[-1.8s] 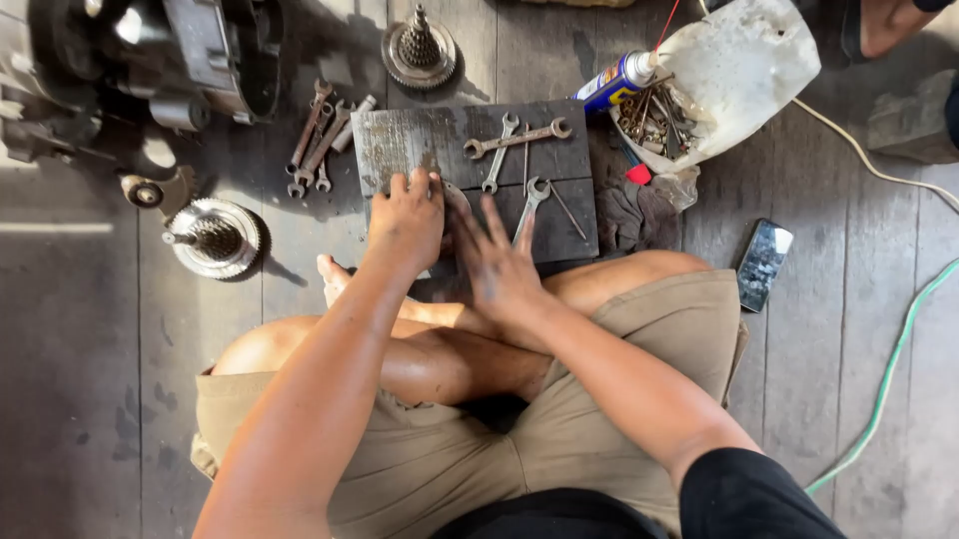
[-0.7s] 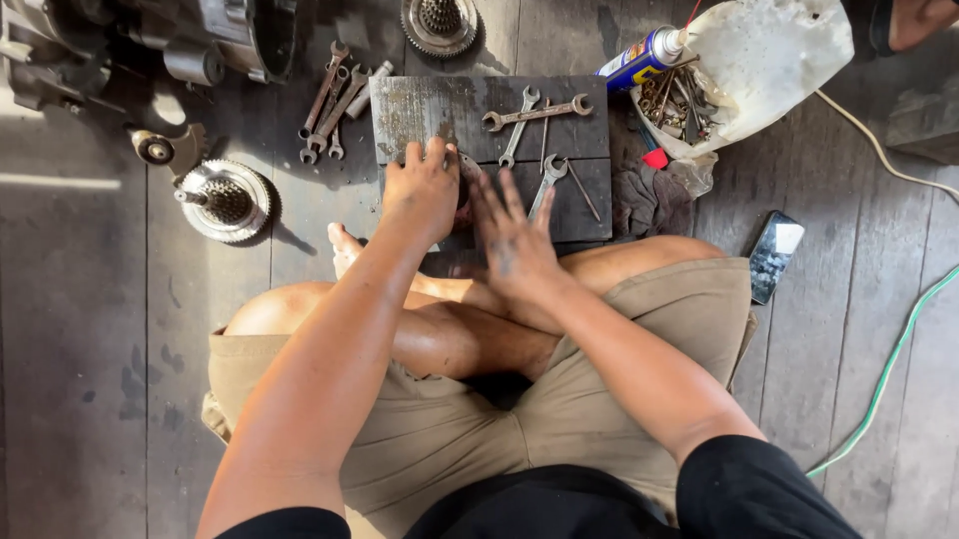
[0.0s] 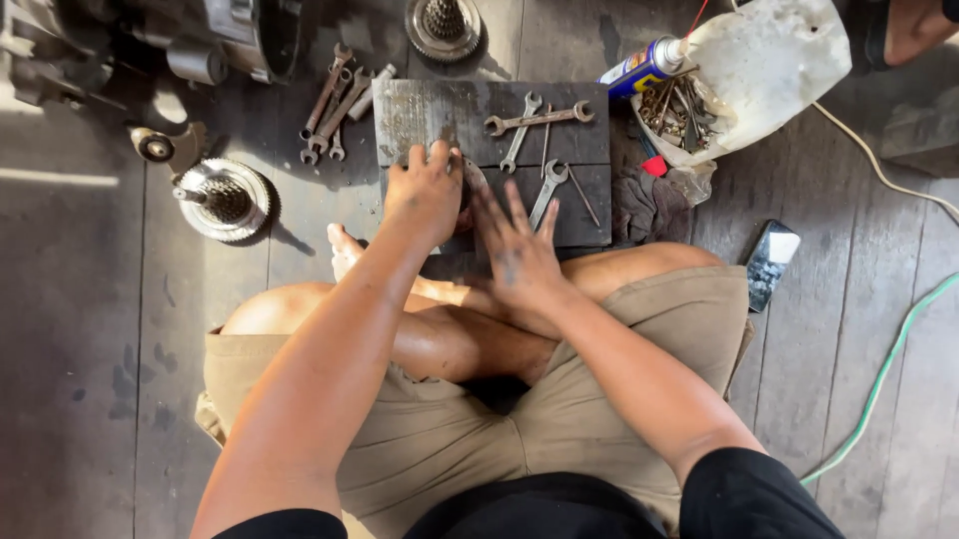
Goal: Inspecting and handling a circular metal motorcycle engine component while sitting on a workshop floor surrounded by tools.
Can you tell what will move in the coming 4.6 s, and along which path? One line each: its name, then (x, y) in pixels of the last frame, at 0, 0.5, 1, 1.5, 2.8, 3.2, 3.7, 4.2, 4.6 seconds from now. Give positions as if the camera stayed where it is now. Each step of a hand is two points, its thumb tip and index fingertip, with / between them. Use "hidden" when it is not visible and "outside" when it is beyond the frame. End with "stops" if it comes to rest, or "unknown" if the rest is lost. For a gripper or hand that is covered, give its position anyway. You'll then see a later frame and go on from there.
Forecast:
left hand: (443, 198)/(449, 156) (448, 192)/(442, 176) (451, 190)/(445, 180) (451, 194)/(444, 187) (452, 199)/(449, 181) (449, 205)/(451, 186) stops
right hand: (467, 286)/(478, 203) (450, 291)/(466, 210) (454, 301)/(465, 213) (451, 287)/(466, 202) (478, 270)/(485, 192) (462, 268)/(485, 193) (451, 296)/(475, 206) stops

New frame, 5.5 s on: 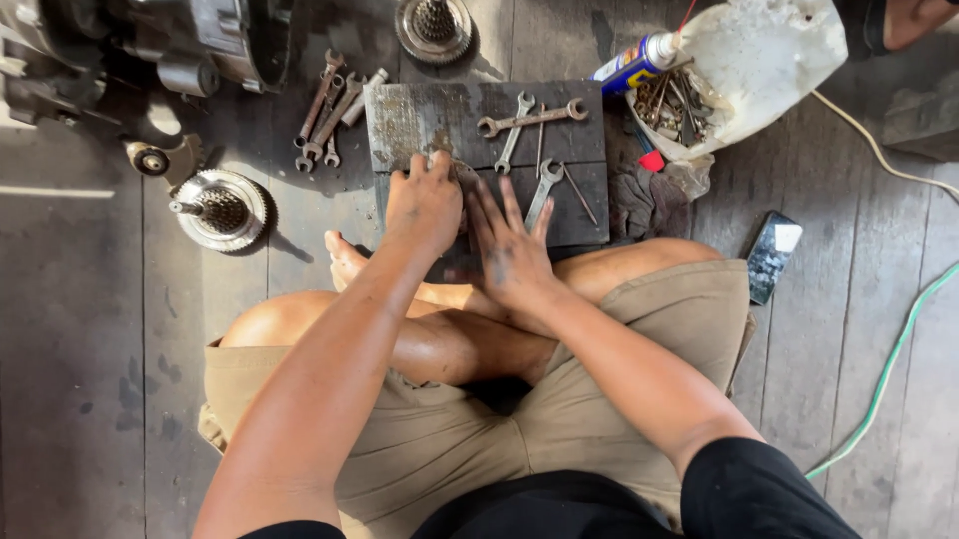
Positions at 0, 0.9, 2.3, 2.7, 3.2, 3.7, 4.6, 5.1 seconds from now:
left hand: (446, 205)/(442, 191) (435, 199)/(441, 173) (435, 188)/(436, 178) stops
right hand: (453, 275)/(473, 196) (456, 299)/(465, 227) (469, 284)/(478, 202) (465, 289)/(474, 211) (468, 272)/(473, 204) (465, 277)/(478, 202) (460, 308)/(463, 231) (468, 291)/(465, 230)

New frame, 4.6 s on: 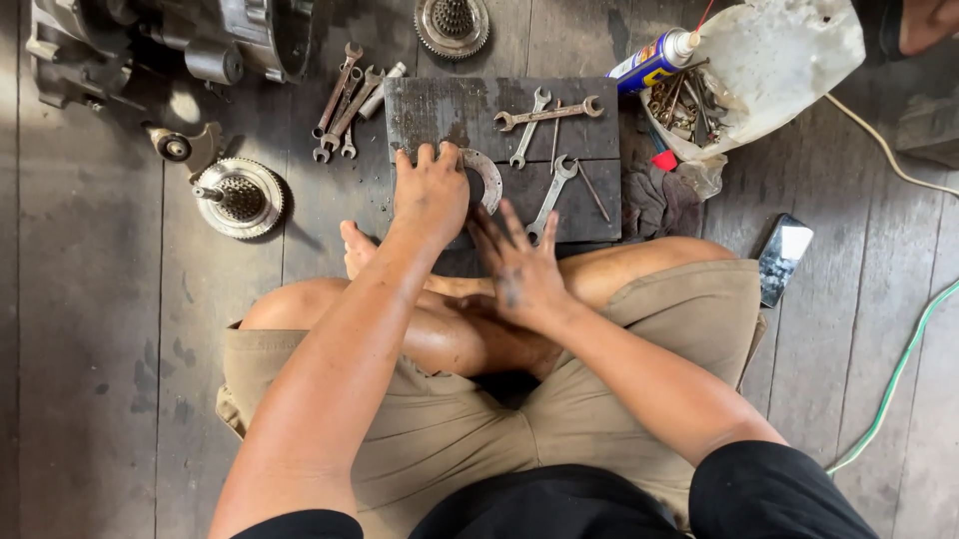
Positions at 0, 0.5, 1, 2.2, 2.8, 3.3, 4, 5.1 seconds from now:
left hand: (448, 188)/(448, 176) (448, 184)/(447, 169) (450, 183)/(447, 169) (457, 195)/(454, 156) (455, 192)/(474, 167) (453, 193)/(467, 166) stops
right hand: (468, 304)/(473, 227) (476, 287)/(475, 227) (474, 287)/(480, 218) (470, 269)/(489, 199) (469, 282)/(484, 217) (475, 309)/(481, 237) (477, 298)/(486, 218) (487, 262)/(490, 189)

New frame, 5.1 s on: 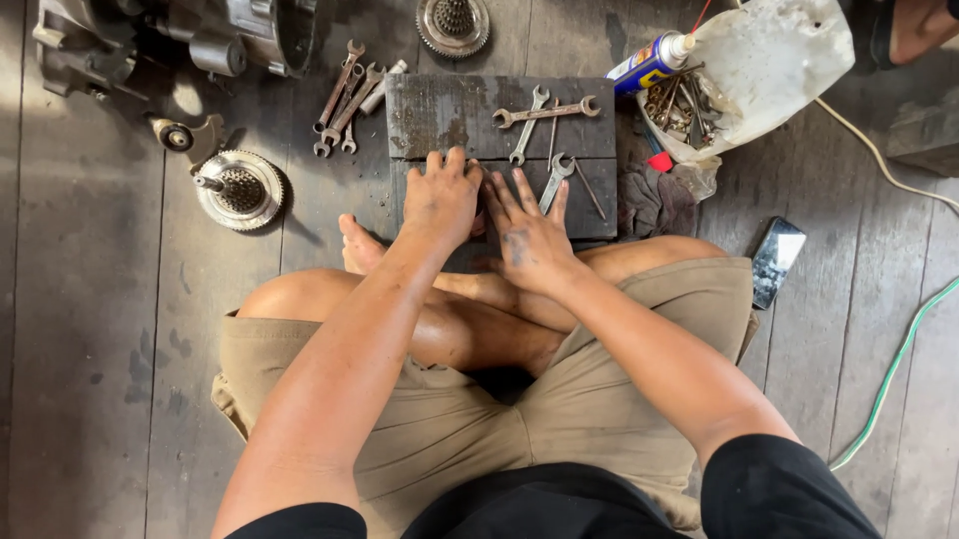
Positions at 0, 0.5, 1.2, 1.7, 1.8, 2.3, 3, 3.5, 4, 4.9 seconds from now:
right hand: (488, 263)/(493, 191) (499, 239)/(488, 191) (479, 275)/(483, 216) (475, 288)/(487, 207) (488, 250)/(487, 187) (489, 252)/(493, 196) (481, 299)/(489, 237) (483, 291)/(491, 225) (491, 276)/(493, 220) (469, 279)/(488, 213)

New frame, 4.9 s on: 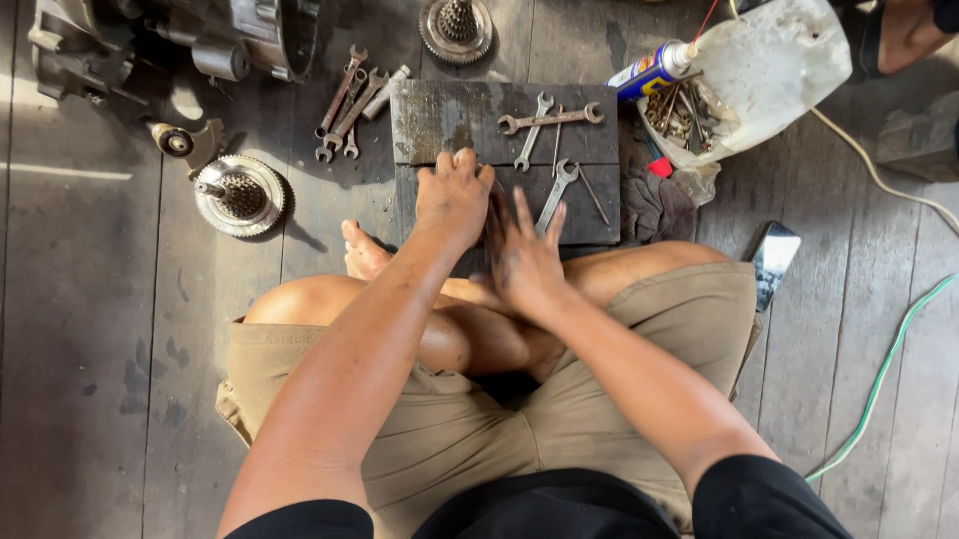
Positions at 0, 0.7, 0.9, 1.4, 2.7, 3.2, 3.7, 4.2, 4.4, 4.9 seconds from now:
right hand: (473, 281)/(491, 216) (472, 298)/(490, 229) (482, 266)/(495, 194) (510, 243)/(494, 192) (500, 268)/(501, 198) (479, 299)/(485, 221) (477, 298)/(486, 228) (495, 277)/(500, 200) (487, 295)/(497, 215) (484, 299)/(491, 230)

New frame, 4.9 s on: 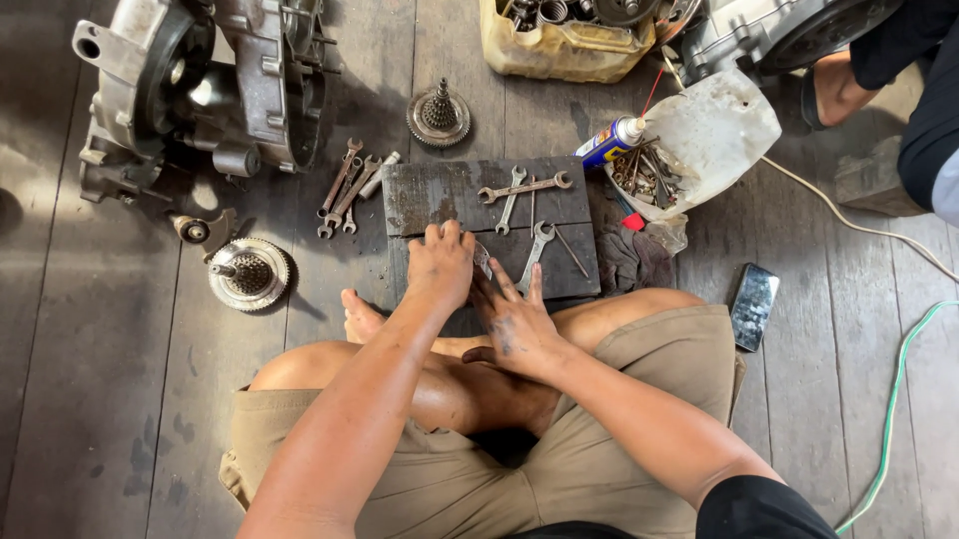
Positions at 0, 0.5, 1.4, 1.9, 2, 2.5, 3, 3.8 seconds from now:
right hand: (473, 356)/(475, 291) (473, 347)/(475, 282) (470, 354)/(475, 291) (478, 347)/(472, 296) (465, 349)/(474, 277) (463, 348)/(477, 276) (464, 326)/(475, 261) (471, 354)/(481, 280)

